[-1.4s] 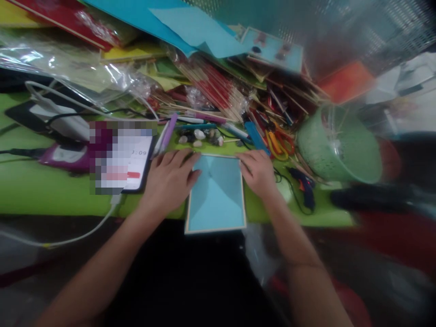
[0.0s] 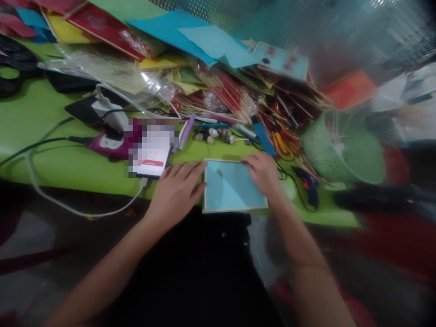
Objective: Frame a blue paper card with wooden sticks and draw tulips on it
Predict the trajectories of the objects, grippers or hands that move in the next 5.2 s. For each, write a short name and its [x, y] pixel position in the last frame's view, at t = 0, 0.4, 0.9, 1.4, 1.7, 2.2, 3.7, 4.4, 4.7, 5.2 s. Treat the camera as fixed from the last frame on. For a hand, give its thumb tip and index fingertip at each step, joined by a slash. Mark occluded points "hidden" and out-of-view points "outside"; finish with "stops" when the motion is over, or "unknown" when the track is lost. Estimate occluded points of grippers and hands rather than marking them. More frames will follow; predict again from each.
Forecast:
blue paper card with wooden stick frame: [233, 186] [232, 186] [231, 186] [232, 177] [230, 175] [235, 176] stops
left hand: [203, 181]/[208, 165] [215, 183]/[216, 159] [218, 211]/[221, 166] [216, 200]/[222, 157] [219, 194]/[221, 154] [212, 167]/[212, 150] [208, 166]/[209, 154] [218, 177]/[215, 154] stops
right hand: [247, 162]/[239, 161] [247, 182]/[248, 161] [241, 191]/[248, 162] [235, 192]/[243, 159] [235, 195]/[241, 159] [271, 168]/[273, 155] [265, 169]/[264, 161] [253, 176]/[254, 157] stops

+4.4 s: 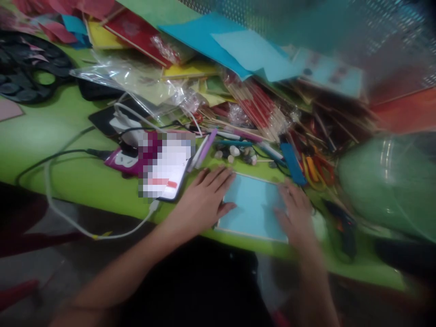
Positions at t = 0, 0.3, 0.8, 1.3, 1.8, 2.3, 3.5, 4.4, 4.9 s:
blue paper card with wooden stick frame: [253, 207] [253, 207] [254, 207] [253, 206] [251, 206] [250, 204] [249, 192] [250, 208] [257, 216]
left hand: [234, 203]/[234, 176] [233, 204]/[234, 176] [231, 201]/[231, 176] [231, 196]/[230, 171] [229, 195]/[226, 173] [225, 189]/[227, 171] [228, 186]/[231, 167] [246, 168]/[246, 139] [282, 194]/[275, 163]
right hand: [275, 205]/[278, 183] [275, 205]/[279, 182] [276, 202]/[277, 183] [274, 202]/[277, 183] [260, 183]/[257, 178] [245, 172]/[248, 175] [287, 168]/[289, 161] [308, 208]/[303, 197] [321, 208]/[314, 196]

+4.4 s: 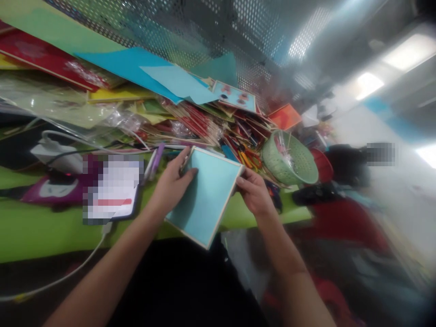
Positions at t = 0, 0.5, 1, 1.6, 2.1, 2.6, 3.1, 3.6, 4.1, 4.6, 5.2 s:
blue paper card with wooden stick frame: [205, 196] [211, 199] [205, 203] [205, 199] [197, 192] [191, 194] [191, 194] [192, 194] [193, 194] [191, 195] [195, 193]
left hand: [196, 168]/[191, 147] [224, 178]/[218, 160] [236, 205]/[230, 171] [230, 207]/[235, 176] [217, 210]/[225, 203] [216, 207]/[216, 209] [217, 208]/[216, 210] [215, 208]/[214, 212] [214, 211]/[215, 209] [212, 211]/[212, 212] [195, 217]/[200, 208]
right hand: [235, 178]/[235, 175] [242, 176]/[241, 172] [242, 175]/[240, 174] [246, 181]/[243, 181] [234, 206]/[236, 206] [231, 208]/[233, 209] [232, 208]/[228, 207] [270, 196]/[270, 191] [270, 197]/[270, 191] [232, 207]/[228, 207] [231, 202]/[229, 202]

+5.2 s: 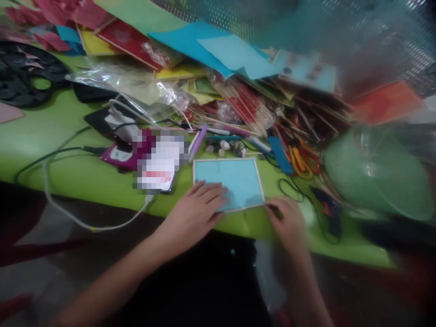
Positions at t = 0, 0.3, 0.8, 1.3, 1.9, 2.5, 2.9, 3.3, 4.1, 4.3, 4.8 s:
blue paper card with wooden stick frame: [228, 184] [231, 189] [235, 204] [240, 222] [241, 193] stops
white marker with red end: hidden hidden hidden hidden [259, 145] [260, 140] [275, 143] [270, 177] [272, 186] [274, 187] [318, 166]
left hand: [223, 211]/[230, 203] [215, 214]/[225, 200] [220, 204]/[227, 191] [224, 227]/[233, 220] [224, 201]/[231, 184] [228, 203]/[234, 187] [230, 197]/[235, 179] [246, 178]/[250, 170] [253, 191]/[240, 195] [256, 191]/[242, 195] [247, 189]/[239, 192]
right hand: [267, 206]/[264, 205] [270, 201]/[269, 199] [266, 211]/[265, 202] [253, 202]/[248, 187] [279, 188]/[275, 176] [265, 144]/[263, 144] [279, 146]/[276, 144] [273, 177]/[273, 175] [276, 177]/[261, 188] [275, 178]/[261, 189] [342, 154]/[314, 163]

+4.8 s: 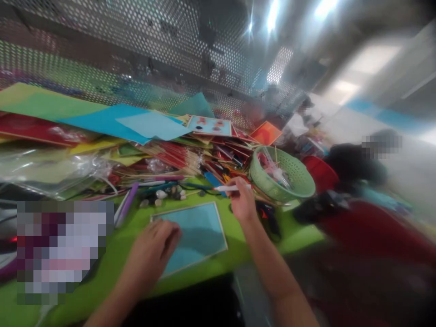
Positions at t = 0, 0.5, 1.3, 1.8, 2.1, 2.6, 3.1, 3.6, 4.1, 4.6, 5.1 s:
white marker with red end: [227, 188] [226, 186] [197, 205] [186, 213] [193, 210] [195, 211] [188, 214] [189, 214] [190, 214] stops
left hand: [182, 229]/[179, 235] [167, 265]/[180, 251] [171, 261]/[184, 248] [172, 261]/[183, 251] [172, 260]/[183, 249] [172, 258]/[182, 248] [170, 258]/[180, 250] [171, 257]/[181, 248] [170, 262]/[181, 251] [166, 259]/[181, 248] [168, 261]/[183, 248]
right hand: [237, 175]/[229, 185] [236, 175]/[231, 182] [198, 198]/[192, 204] [190, 205]/[184, 210] [193, 205]/[188, 209] [193, 208]/[190, 211] [185, 213]/[183, 214] [184, 213]/[181, 217] [186, 213]/[181, 218] [186, 209]/[179, 215] [187, 212]/[184, 213]

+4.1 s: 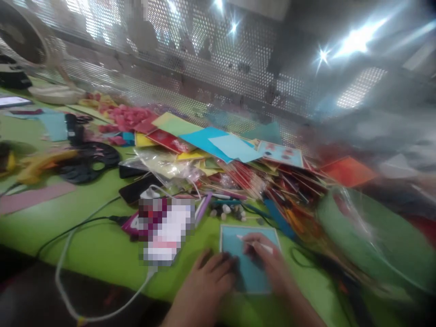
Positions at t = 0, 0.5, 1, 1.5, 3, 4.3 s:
right hand: [253, 241]/[244, 242] [257, 238]/[244, 239] [255, 240]/[248, 239] [255, 240]/[255, 241] [248, 238]/[250, 239] [245, 238]/[248, 241]

